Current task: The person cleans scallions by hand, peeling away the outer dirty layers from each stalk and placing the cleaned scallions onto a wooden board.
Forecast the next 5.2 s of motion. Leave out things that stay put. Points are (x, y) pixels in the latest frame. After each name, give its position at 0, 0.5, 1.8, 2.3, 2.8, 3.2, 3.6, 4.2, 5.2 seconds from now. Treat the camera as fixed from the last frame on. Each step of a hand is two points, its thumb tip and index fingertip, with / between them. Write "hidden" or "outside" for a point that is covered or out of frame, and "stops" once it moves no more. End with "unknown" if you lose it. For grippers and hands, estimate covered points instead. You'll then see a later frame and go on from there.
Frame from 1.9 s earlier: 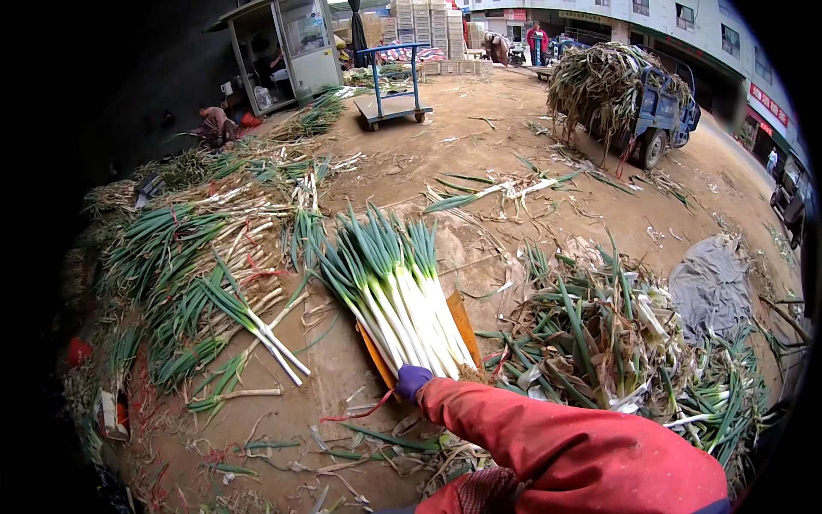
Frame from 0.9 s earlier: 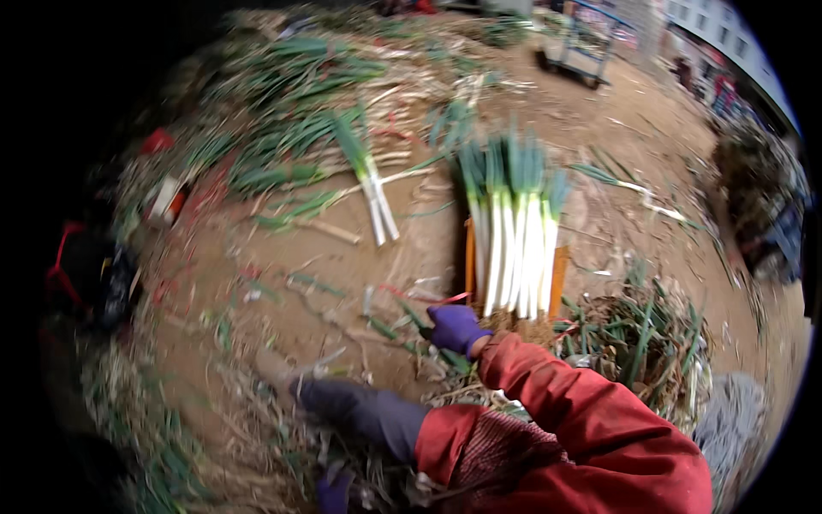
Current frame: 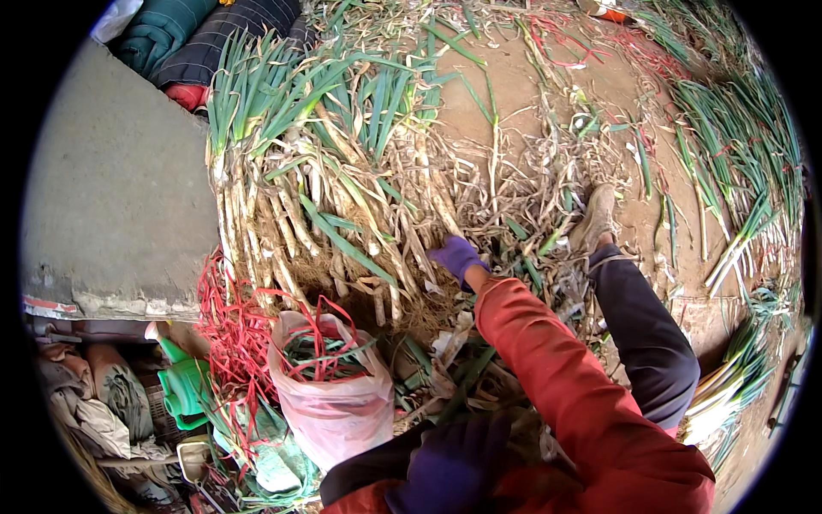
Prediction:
long scallion with green leaves: (428, 182) (490, 267) (577, 384) (615, 430) (655, 398) (590, 415) (571, 410) (519, 365) (671, 429)
left hand: (517, 456)/(526, 415) (512, 421)/(505, 388) (538, 310)/(544, 310) (532, 315)/(531, 325) (555, 392)/(545, 383) (537, 309)/(548, 320) (528, 312)/(534, 315) (470, 277)/(486, 284) (549, 318)/(564, 313)
right hand: (433, 250)/(445, 247) (538, 360)/(536, 353) (583, 387)/(596, 392) (598, 452)/(582, 454) (625, 424)/(599, 421) (591, 332)/(579, 347) (571, 354)/(576, 348) (601, 460)/(602, 454) (601, 441)/(589, 430)

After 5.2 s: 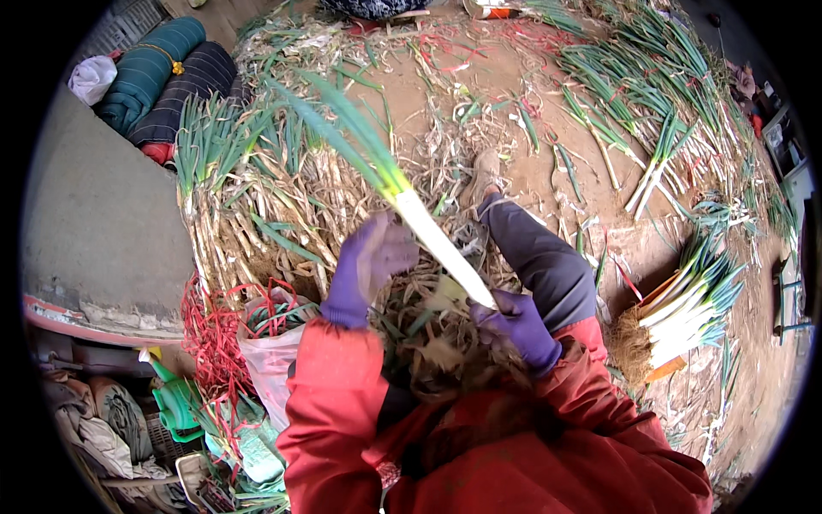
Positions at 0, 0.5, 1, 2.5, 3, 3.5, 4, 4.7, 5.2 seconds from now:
long scallion with green leaves: (411, 208) (385, 226) (386, 228) (381, 235) (378, 237) (375, 239) (368, 231) (327, 233) (350, 231)
left hand: (374, 213)/(400, 217) (370, 193)/(388, 193) (362, 196)/(392, 192) (380, 205)/(365, 185) (376, 207)/(358, 187) (371, 205)/(356, 191) (362, 194)/(356, 186) (297, 191)/(306, 178) (322, 193)/(336, 169)
right hand: (482, 319)/(472, 315) (428, 289)/(433, 292) (438, 300)/(438, 292) (418, 295)/(427, 292) (424, 298)/(421, 301) (425, 308)/(421, 304) (429, 337)/(432, 321) (494, 383)/(476, 367) (412, 298)/(405, 290)

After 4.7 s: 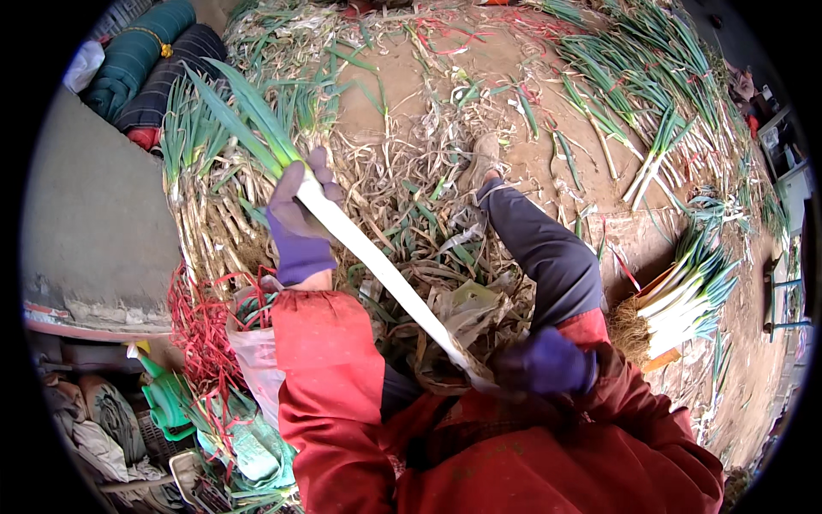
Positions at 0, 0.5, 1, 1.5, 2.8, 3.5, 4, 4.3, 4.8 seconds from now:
long scallion with green leaves: (327, 213) (355, 211) (366, 215) (370, 219) (370, 212) (373, 220) (387, 205) (375, 209) (426, 177)
left hand: (296, 168)/(307, 154) (325, 170)/(341, 144) (360, 170)/(358, 153) (362, 175)/(358, 155) (322, 162)/(362, 164) (326, 166)/(368, 167) (368, 172)/(377, 172) (359, 186)/(352, 215) (456, 290)/(466, 317)
right hand: (503, 376)/(485, 359) (421, 285)/(413, 277) (427, 288)/(418, 281) (422, 293)/(418, 291) (446, 295)/(440, 297) (427, 329)/(421, 330) (466, 331)/(443, 326) (467, 324)/(458, 324) (488, 265)/(476, 286)

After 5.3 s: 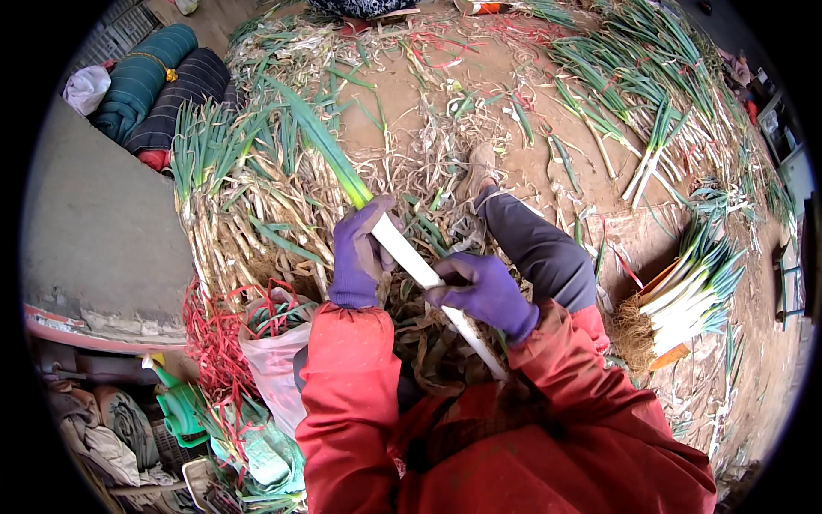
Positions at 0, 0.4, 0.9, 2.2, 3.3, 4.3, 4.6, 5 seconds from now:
long scallion with green leaves: (389, 235) (367, 233) (383, 229) (386, 226) (396, 221) (400, 213) (395, 232) (403, 229)
left hand: (374, 204)/(389, 203) (353, 191)/(375, 191) (370, 193)/(388, 194) (369, 189)/(396, 194) (394, 233)/(401, 198) (430, 290)/(435, 278) (379, 200)/(393, 181) (395, 199)/(398, 186)
right hand: (437, 297)/(438, 286) (485, 361)/(490, 358) (421, 289)/(425, 283) (440, 244)/(436, 249) (455, 348)/(458, 336) (462, 342)/(457, 325) (453, 347)/(449, 334) (434, 290)/(455, 280)

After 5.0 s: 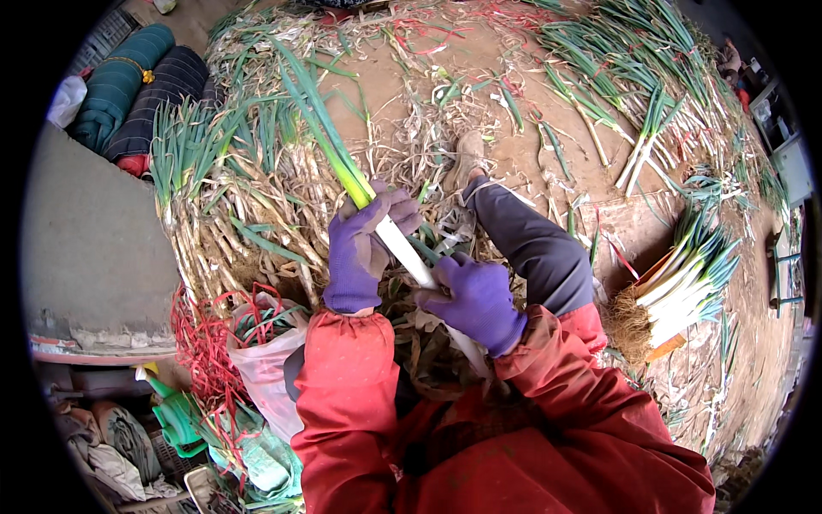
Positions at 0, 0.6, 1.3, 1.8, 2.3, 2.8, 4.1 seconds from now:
long scallion with green leaves: (387, 231) (351, 232) (361, 235) (349, 235) (330, 235) (336, 240) (292, 257)
left hand: (376, 200)/(379, 184) (318, 186)/(338, 172) (321, 182)/(352, 166) (295, 180)/(331, 160) (270, 172)/(301, 158) (297, 165)/(308, 176) (235, 187)/(241, 193)
right hand: (423, 296)/(445, 284) (471, 335)/(468, 316) (426, 302)/(417, 298) (481, 345)/(492, 345) (431, 325)/(421, 326) (471, 358)/(458, 352) (448, 353)/(448, 336)

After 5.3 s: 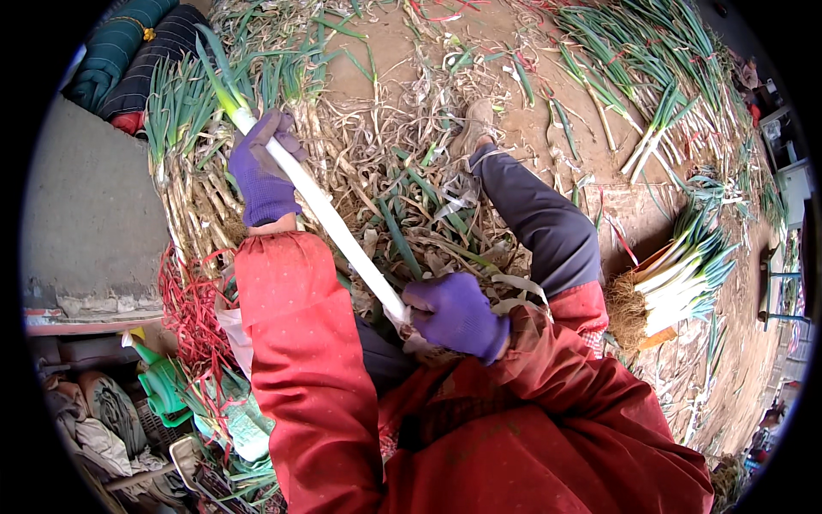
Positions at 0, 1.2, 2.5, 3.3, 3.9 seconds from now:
long scallion with green leaves: (303, 184) hidden hidden hidden (379, 145)
left hand: (275, 115)/(262, 113) (399, 55)/(415, 64) (588, 89)/(594, 106) (518, 62)/(529, 79) (363, 77)/(353, 73)
right hand: (418, 312)/(417, 304) (390, 292)/(385, 286) (482, 240)/(488, 236) (476, 241)/(476, 227) (465, 316)/(453, 298)

